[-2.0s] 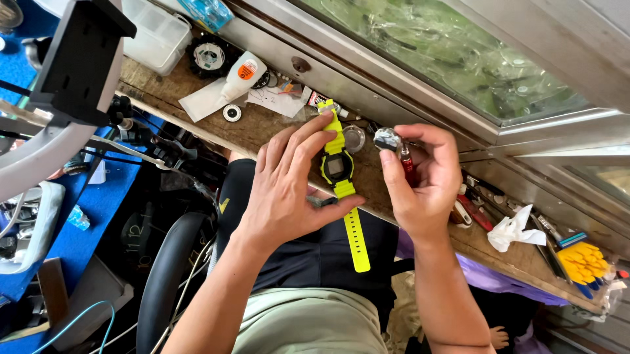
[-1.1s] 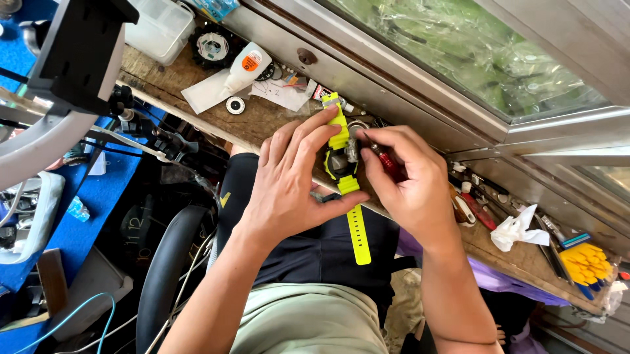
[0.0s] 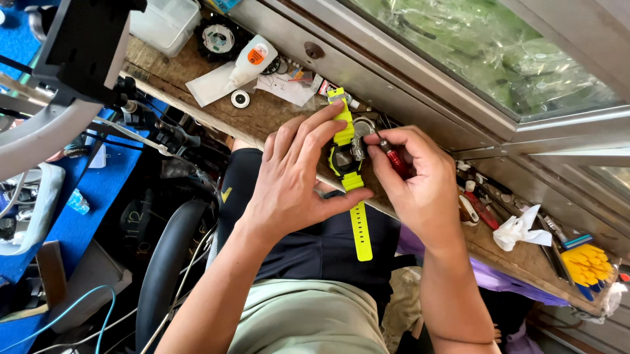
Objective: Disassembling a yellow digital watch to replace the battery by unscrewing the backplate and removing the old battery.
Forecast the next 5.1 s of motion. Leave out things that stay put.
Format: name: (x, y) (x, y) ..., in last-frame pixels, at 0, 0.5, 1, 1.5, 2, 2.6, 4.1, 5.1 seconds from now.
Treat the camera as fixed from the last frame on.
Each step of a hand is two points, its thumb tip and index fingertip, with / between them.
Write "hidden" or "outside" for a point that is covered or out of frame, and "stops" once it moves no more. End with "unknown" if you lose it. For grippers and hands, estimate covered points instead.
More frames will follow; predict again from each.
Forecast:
round silver watch module: (357, 148) (351, 159) stops
red metal precision screwdriver: (398, 162) (397, 169) (388, 171) (388, 170) (384, 167) (386, 167) (396, 170) (385, 173)
left hand: (373, 190)/(343, 126) (368, 186)/(342, 126) (355, 182)/(342, 127) (357, 185)/(342, 125) (354, 183)/(342, 126) (361, 185)/(341, 125) (375, 181)/(341, 156) (358, 180)/(333, 155)
right hand: (375, 148)/(377, 143) (368, 158)/(381, 151) (359, 162)/(377, 156) (356, 160)/(376, 162) (359, 164)/(374, 164) (363, 158)/(376, 158) (356, 162)/(380, 151) (347, 167)/(360, 159)

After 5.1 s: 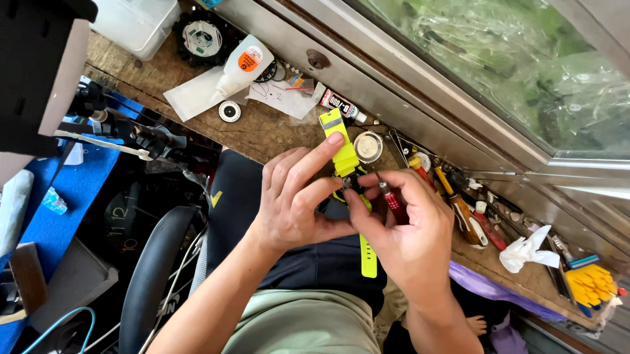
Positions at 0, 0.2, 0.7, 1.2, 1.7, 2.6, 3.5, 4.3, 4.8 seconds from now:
right hand: (350, 193)/(365, 185) (365, 190)/(371, 185) (367, 184)/(376, 185) (367, 184)/(372, 181) (372, 184)/(380, 183) (367, 188)/(372, 182) (369, 187)/(369, 178) (365, 188)/(368, 179) (363, 189)/(368, 179)

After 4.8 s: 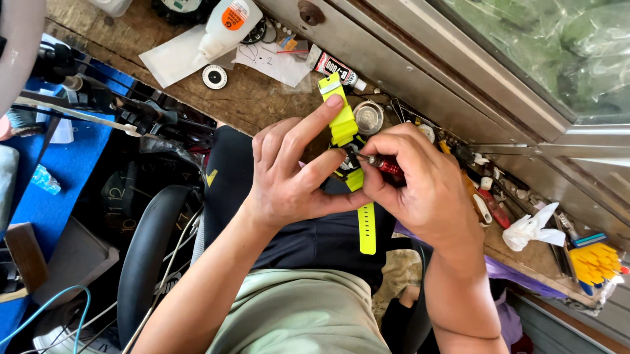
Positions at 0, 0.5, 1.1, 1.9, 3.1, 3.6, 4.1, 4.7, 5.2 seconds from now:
red metal precision screwdriver: (390, 169) (393, 167) (422, 173) (431, 184) (413, 211) (426, 183) (425, 187) (422, 177) (423, 179)
left hand: (372, 178)/(335, 159) (376, 184)/(340, 153) (388, 184)/(337, 153) (383, 194)/(340, 155) (385, 189)/(338, 154) (383, 190)/(338, 154) (382, 192)/(342, 149) (383, 188)/(340, 140) (381, 185)/(339, 153)
right hand: (362, 163)/(367, 152) (363, 155)/(367, 151) (392, 149)/(387, 142) (415, 183)/(430, 150) (395, 196)/(398, 183) (412, 172)/(403, 162) (406, 174)/(396, 166) (401, 169)/(391, 159) (399, 170)/(389, 158)

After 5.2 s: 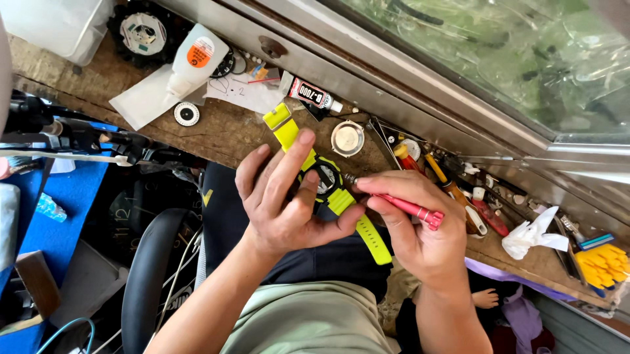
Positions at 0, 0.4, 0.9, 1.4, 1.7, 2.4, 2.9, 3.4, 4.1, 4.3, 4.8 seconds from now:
red metal precision screwdriver: (402, 205) (404, 192) (404, 184) (390, 206) (389, 217) (403, 187) (385, 211) (413, 203) (416, 191) (419, 193) (414, 184)
right hand: (376, 197)/(367, 183) (379, 188)/(366, 178) (379, 181)/(365, 174) (366, 200)/(360, 181) (362, 210)/(361, 189) (380, 182)/(368, 172) (359, 205)/(354, 184) (392, 195)/(385, 186) (396, 183)/(384, 176) (400, 185)/(388, 177) (393, 176)/(378, 172)

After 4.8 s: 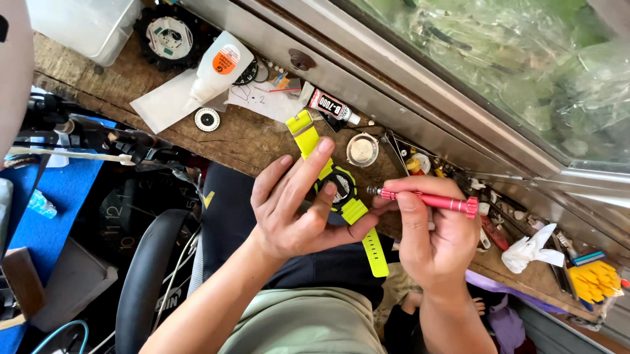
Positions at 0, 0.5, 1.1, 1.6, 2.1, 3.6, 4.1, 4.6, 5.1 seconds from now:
neon yellow digital watch: (338, 188) (336, 188) (335, 188) (336, 189) (337, 188) (398, 281) (361, 315) (305, 290) (327, 293)
round silver watch module: (341, 187) (339, 187) (338, 187) (339, 188) (340, 187) (397, 283) (363, 317) (306, 290) (328, 292)
red metal precision screwdriver: (429, 200) (422, 205) (427, 186) (409, 211) (419, 185) (465, 269) (410, 300) (430, 243) (423, 223)
left hand: (378, 222)/(332, 187) (377, 222)/(327, 195) (375, 223)/(327, 195) (373, 219)/(328, 199) (369, 217)/(328, 206) (229, 329)/(265, 254) (369, 318)/(384, 313) (311, 293)/(321, 284) (335, 292)/(342, 284)
right hand: (409, 191)/(393, 185) (399, 194)/(391, 187) (409, 179)/(390, 178) (378, 203)/(376, 191) (392, 183)/(383, 180) (448, 298)/(434, 271) (401, 330)/(385, 308) (435, 256)/(441, 239) (453, 234)/(461, 219)

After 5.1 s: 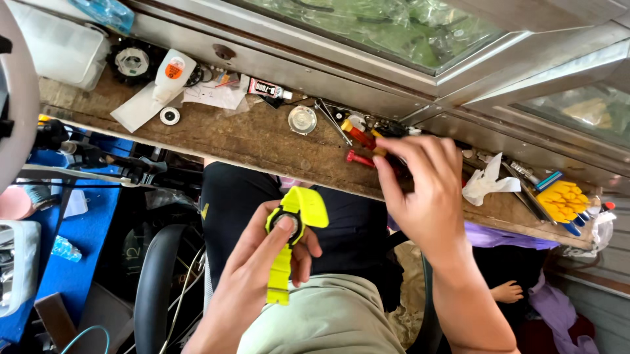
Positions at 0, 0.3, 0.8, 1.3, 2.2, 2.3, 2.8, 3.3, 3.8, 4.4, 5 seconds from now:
neon yellow digital watch: (285, 225) (292, 226) (299, 229) (307, 235) (315, 237) (316, 237) (317, 237) (317, 235) (320, 233) (318, 232) (312, 228)
round silver watch module: (285, 224) (292, 225) (300, 229) (309, 235) (316, 239) (317, 240) (318, 239) (318, 239) (320, 236) (319, 234) (312, 230)
red and yellow screwdriver: (362, 138) (358, 135) (475, 188) (398, 257) (380, 235) (384, 233) (366, 225) (365, 209) (373, 203) (367, 210) (368, 220)
left hand: (289, 221)/(299, 219) (298, 226)/(306, 217) (308, 236)/(313, 213) (314, 243)/(325, 219) (324, 245)/(334, 229) (326, 246)/(335, 231) (328, 243)/(335, 230) (327, 240)/(338, 230) (326, 237)/(336, 226) (324, 236)/(334, 223) (316, 230)/(331, 228)
right hand: (379, 156)/(381, 142) (361, 143)/(364, 131) (460, 183)/(484, 171) (383, 257)/(398, 247) (369, 235)/(374, 226) (370, 234)/(383, 223) (354, 224)/(360, 216) (354, 212)/(355, 207) (364, 207)/(364, 202) (356, 212)/(361, 206) (354, 224)/(355, 219)

